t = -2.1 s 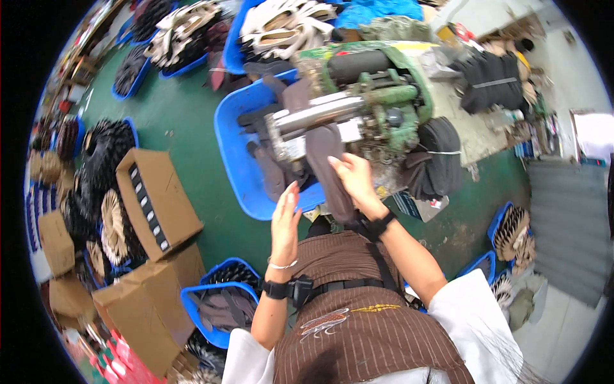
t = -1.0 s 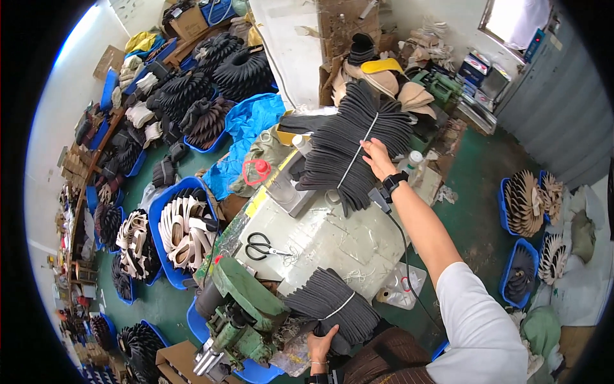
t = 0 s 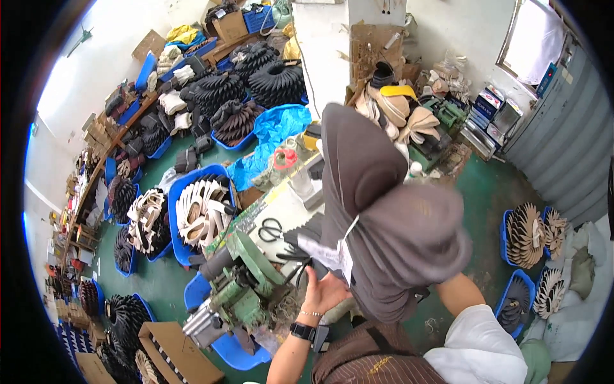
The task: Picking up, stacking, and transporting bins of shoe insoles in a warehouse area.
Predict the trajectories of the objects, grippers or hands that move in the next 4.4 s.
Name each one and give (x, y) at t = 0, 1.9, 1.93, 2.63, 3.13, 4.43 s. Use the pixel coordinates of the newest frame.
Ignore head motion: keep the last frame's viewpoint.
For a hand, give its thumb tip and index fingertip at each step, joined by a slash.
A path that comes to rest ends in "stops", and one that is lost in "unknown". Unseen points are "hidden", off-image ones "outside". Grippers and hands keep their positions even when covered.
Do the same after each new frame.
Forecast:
large bundle of dark insoles: (384, 216) (329, 277) (329, 276) (306, 268) (303, 269) (316, 266)
smaller tied bundle of dark insoles: (309, 245) (309, 232) (309, 232) (309, 232) (309, 232) hidden
stack of brown insoles: hidden hidden hidden (366, 217) (364, 206) (222, 354)
left hand: (311, 266)/(345, 258) (335, 270)/(319, 252) (336, 268)/(319, 251) (354, 255)/(353, 257) (349, 256)/(350, 257) (254, 383)/(212, 359)
right hand: (417, 199)/(383, 206) (341, 264)/(363, 222) (341, 262)/(363, 220) (361, 220)/(395, 208) (374, 186)/(371, 190) (258, 371)/(239, 335)

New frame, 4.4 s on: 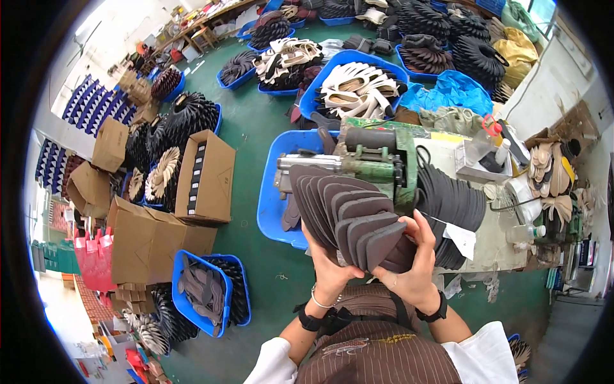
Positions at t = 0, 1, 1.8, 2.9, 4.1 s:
stack of brown insoles: (350, 219) (230, 212) (256, 203) (234, 198) (246, 211)
left hand: (365, 275)/(309, 212) (205, 209)/(220, 199) (243, 212)/(247, 193) (227, 198)/(223, 188) (234, 209)/(237, 197)
right hand: (369, 265)/(408, 218) (319, 212)/(326, 205) (254, 225)/(273, 201) (322, 215)/(328, 203) (319, 218)/(325, 204)

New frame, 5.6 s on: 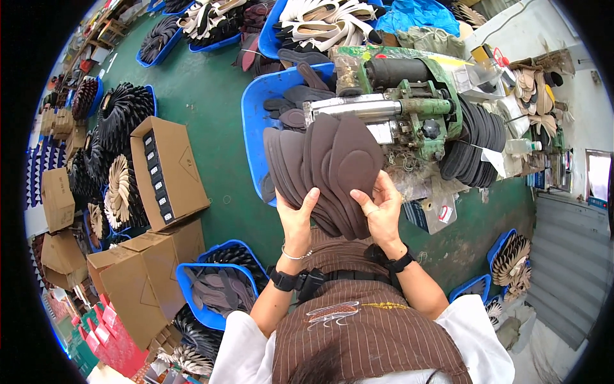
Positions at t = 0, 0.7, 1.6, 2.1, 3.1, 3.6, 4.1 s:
stack of brown insoles: (321, 173) (282, 196) (317, 180) (330, 178) (294, 191) (298, 188) (312, 189)
left hand: (314, 188)/(292, 170) (270, 197)/(266, 182) (311, 206)/(304, 175) (315, 199)/(311, 177) (288, 205)/(301, 180) (290, 206)/(307, 185) (317, 208)/(311, 185)
right hand: (352, 192)/(365, 167) (379, 184)/(393, 162) (323, 224)/(343, 183) (350, 209)/(367, 172) (367, 186)/(371, 174) (375, 152)/(374, 143) (343, 188)/(340, 188)

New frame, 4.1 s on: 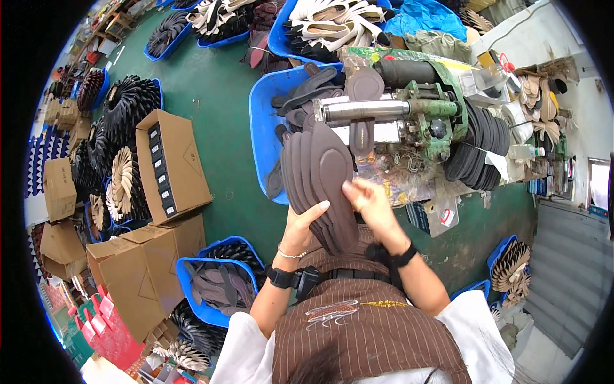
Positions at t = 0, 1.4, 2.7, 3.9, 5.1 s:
large bundle of dark insoles: (478, 149) (478, 149) (478, 149) (465, 139) (528, 150)
left hand: (324, 203)/(319, 180) (333, 180)/(333, 173) (428, 194)/(429, 180) (476, 155)/(475, 149) (532, 192)/(526, 149)
right hand: (351, 184)/(347, 184) (385, 163)/(383, 164) (512, 187)/(510, 180) (482, 148)/(510, 139) (554, 196)/(558, 172)

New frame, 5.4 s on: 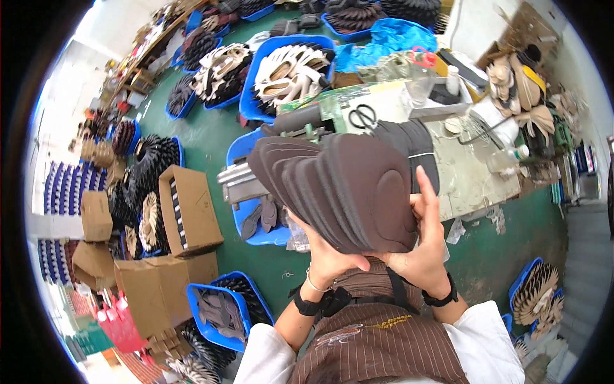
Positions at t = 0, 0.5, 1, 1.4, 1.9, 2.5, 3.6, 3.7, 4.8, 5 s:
large bundle of dark insoles: (341, 192) (251, 215) (207, 230) (211, 232) (218, 226) (222, 219) (223, 229) (223, 230) (206, 232) (205, 234)
left hand: (365, 264)/(307, 197) (254, 253)/(213, 227) (193, 242)/(187, 229) (192, 242)/(194, 229) (205, 239)/(199, 220) (215, 239)/(205, 220) (207, 240)/(210, 223) (207, 240)/(210, 223) (185, 239)/(204, 220) (176, 243)/(203, 220)
right hand: (365, 253)/(404, 180) (258, 254)/(276, 216) (270, 230)/(276, 213) (265, 227)/(273, 208) (246, 207)/(251, 201) (222, 238)/(237, 212) (260, 212)/(262, 210) (258, 206)/(260, 206) (257, 204)/(263, 187) (262, 229)/(271, 211)

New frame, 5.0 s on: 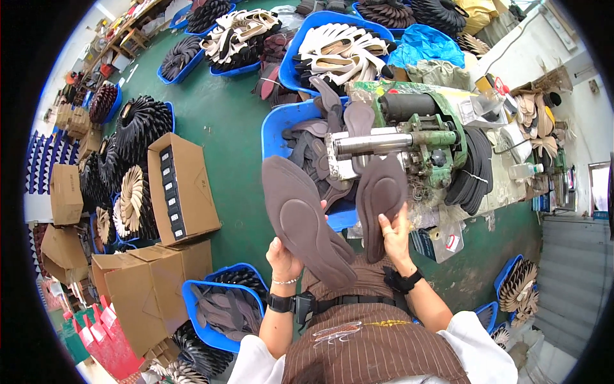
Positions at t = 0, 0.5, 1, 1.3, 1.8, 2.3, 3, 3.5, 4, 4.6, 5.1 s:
large bundle of dark insoles: (305, 221) (312, 226) (320, 202) (304, 208) (314, 210) (315, 205) (311, 206) (323, 214) (333, 213) hidden hidden
left hand: (276, 238)/(303, 200) (293, 239)/(316, 217) (326, 221)/(305, 200) (308, 227)/(311, 204) (315, 230)/(311, 210) (344, 229)/(330, 206) (333, 225)/(327, 209) (327, 221)/(331, 207) (319, 209)/(340, 200) (337, 212)/(343, 201) (391, 226)/(391, 213)
right hand: (383, 213)/(393, 193) (381, 182)/(374, 184) (357, 230)/(365, 207) (380, 195)/(386, 181) (372, 202)/(372, 189) (378, 211)/(381, 211) (356, 219)/(360, 221) (386, 199)/(386, 201) (388, 183)/(388, 183) (366, 213)/(362, 211) (471, 206)/(467, 202)

